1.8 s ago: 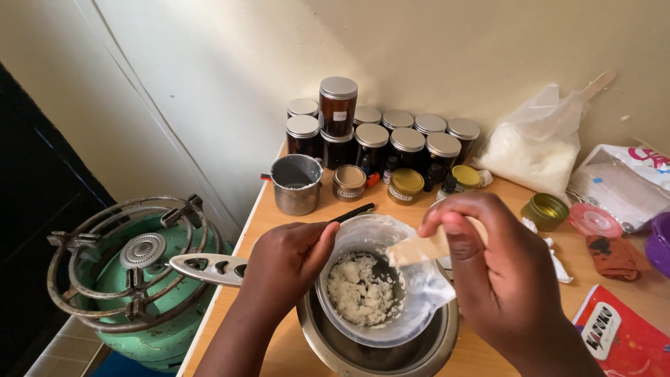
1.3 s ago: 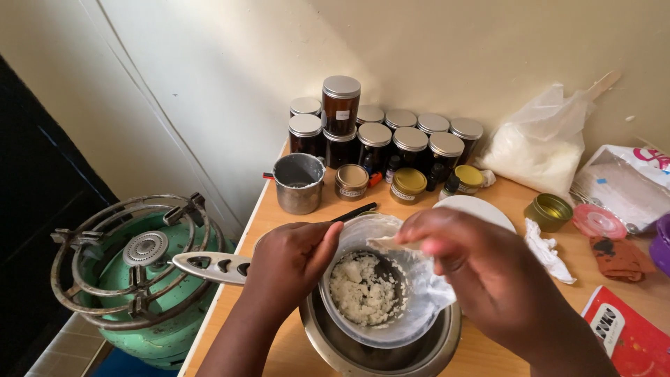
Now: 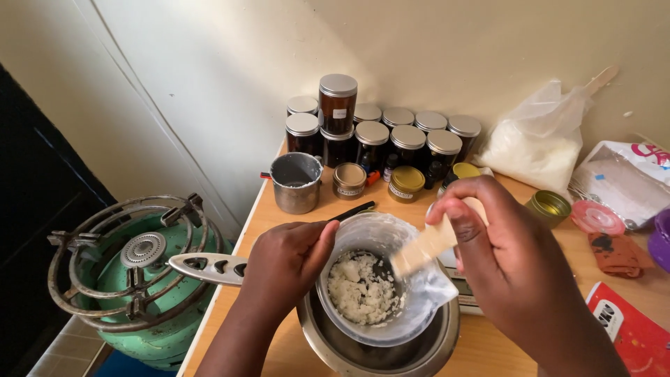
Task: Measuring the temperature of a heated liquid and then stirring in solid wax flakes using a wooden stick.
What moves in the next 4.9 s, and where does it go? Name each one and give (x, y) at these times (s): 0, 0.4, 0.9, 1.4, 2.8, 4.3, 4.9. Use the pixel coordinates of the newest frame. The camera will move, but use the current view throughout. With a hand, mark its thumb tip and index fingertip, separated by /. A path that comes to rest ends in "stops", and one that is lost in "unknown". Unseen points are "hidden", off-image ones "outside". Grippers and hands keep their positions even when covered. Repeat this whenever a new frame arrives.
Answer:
flat wooden stirring stick: (435, 239) (411, 256) (411, 258) (390, 247) (430, 249) (505, 189) (520, 190)
right hand: (453, 208)/(442, 222) (405, 229)/(413, 244) (410, 228)/(407, 238) (404, 244)/(392, 237) (444, 225)/(420, 199) (555, 144)/(562, 147) (595, 141)/(590, 146)

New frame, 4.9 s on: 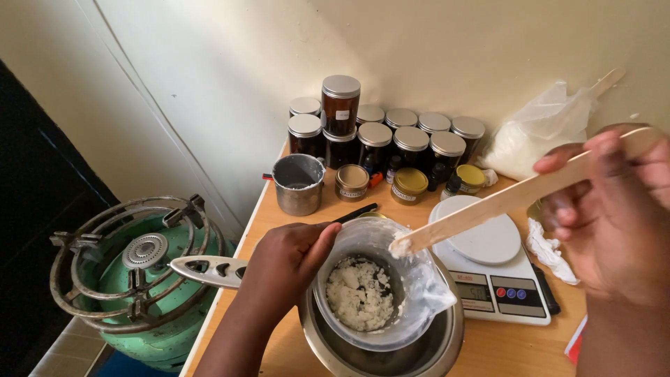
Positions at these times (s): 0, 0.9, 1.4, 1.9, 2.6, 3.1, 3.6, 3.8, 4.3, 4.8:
flat wooden stirring stick: (527, 193) (496, 188) (549, 175) (523, 212) (516, 220) (452, 234) (447, 237) (454, 241) (464, 246) (442, 244)
left hand: (339, 229)/(340, 238) (341, 232)/(337, 251) (338, 229)/(324, 259) (336, 224)/(323, 258) (338, 225)/(313, 262) (338, 224)/(311, 262) (338, 227)/(331, 253) (338, 225)/(316, 260) (337, 225)/(323, 258) (338, 226)/(339, 238)
right hand: (605, 143)/(599, 148) (542, 149)/(530, 150) (628, 142)/(610, 140) (560, 190)/(538, 191) (546, 207)/(527, 207) (471, 236)/(446, 225) (465, 246)/(438, 233) (474, 246)/(453, 239) (485, 262)/(481, 262) (462, 245)/(433, 232)

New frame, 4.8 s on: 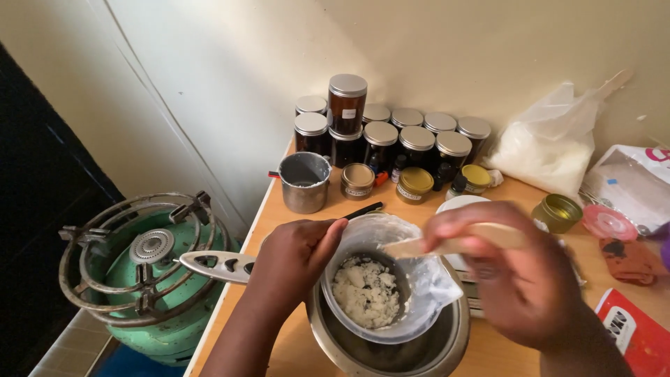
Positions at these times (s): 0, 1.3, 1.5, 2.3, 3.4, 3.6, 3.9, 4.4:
flat wooden stirring stick: (452, 243) (381, 271) (410, 258) (406, 237) (388, 252) (387, 256) (419, 260) (396, 245)
right hand: (473, 243)/(443, 231) (371, 277)/(377, 273) (403, 257)/(398, 255) (415, 223)/(418, 231) (368, 258)/(380, 260) (367, 257)/(377, 267) (411, 250)/(413, 258) (376, 251)/(402, 262)

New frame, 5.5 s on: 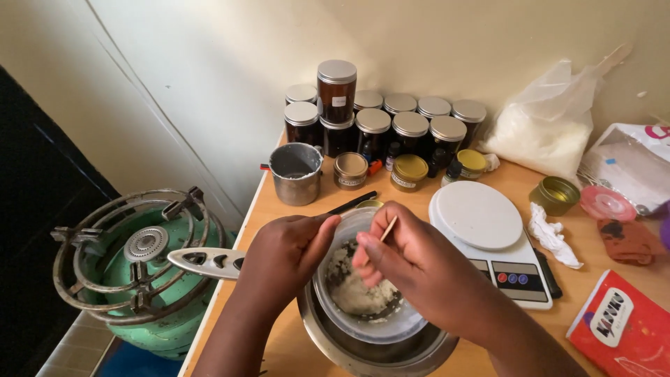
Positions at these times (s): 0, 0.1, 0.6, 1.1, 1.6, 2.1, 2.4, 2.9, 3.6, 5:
flat wooden stirring stick: (382, 240) (390, 248) (375, 239) (376, 278) (391, 255) (371, 241) (363, 245) (398, 229) (390, 274) (417, 246)
left hand: (338, 225)/(341, 224) (337, 224)/(341, 226) (340, 226)/(338, 235) (339, 226)/(344, 224) (340, 225)/(337, 239) (340, 226)/(331, 245) (338, 225)/(329, 248) (339, 224)/(341, 231) (339, 225)/(339, 233) (339, 226)/(337, 242)
right hand: (363, 238)/(375, 251) (368, 250)/(382, 261) (356, 242)/(366, 248) (346, 298)/(358, 291) (383, 221)/(394, 251) (361, 252)/(359, 240) (352, 248)/(334, 238) (399, 215)/(391, 208) (410, 283)/(380, 282) (418, 212)/(405, 238)

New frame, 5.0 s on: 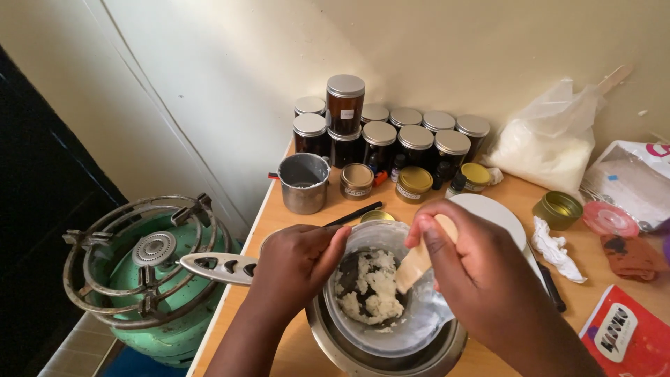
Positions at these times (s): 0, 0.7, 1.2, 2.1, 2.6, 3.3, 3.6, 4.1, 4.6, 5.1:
flat wooden stirring stick: (424, 254) (392, 284) (420, 247) (382, 249) (399, 278) (387, 253) (388, 290) (376, 265) (415, 247) (389, 262)
left hand: (348, 234)/(344, 250) (348, 234)/(343, 250) (345, 230)/(330, 257) (345, 231)/(343, 242) (346, 231)/(346, 238) (345, 237)/(344, 249) (344, 237)/(339, 254) (344, 236)/(336, 257) (346, 235)/(336, 255) (344, 236)/(347, 239)
right hand: (426, 222)/(412, 247) (380, 270)/(379, 281) (429, 242)/(410, 240) (389, 234)/(369, 243) (387, 255)/(385, 277) (391, 235)/(378, 242) (376, 270)/(371, 290) (370, 255)/(359, 258) (417, 221)/(403, 238) (388, 241)/(377, 255)

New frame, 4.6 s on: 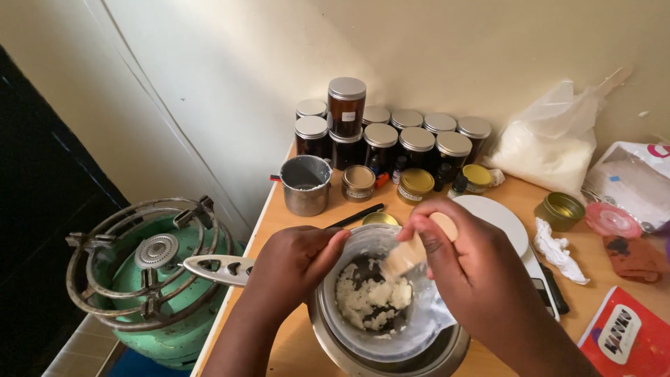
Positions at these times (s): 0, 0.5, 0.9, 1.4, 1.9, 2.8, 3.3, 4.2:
flat wooden stirring stick: (418, 247) (392, 262) (392, 244) (410, 259) (408, 290) (380, 262) (377, 264) (372, 268)
left hand: (349, 236)/(339, 256) (346, 237)/(349, 240) (347, 237)/(347, 247) (345, 234)/(348, 246) (346, 235)/(345, 252) (346, 233)/(330, 261) (348, 236)/(334, 262) (345, 235)/(318, 266)
right hand: (420, 222)/(406, 239) (390, 242)/(380, 255) (388, 235)/(377, 237) (416, 231)/(403, 250) (405, 299)/(396, 309) (382, 240)/(371, 251) (384, 279)/(360, 268) (368, 277)/(348, 276)

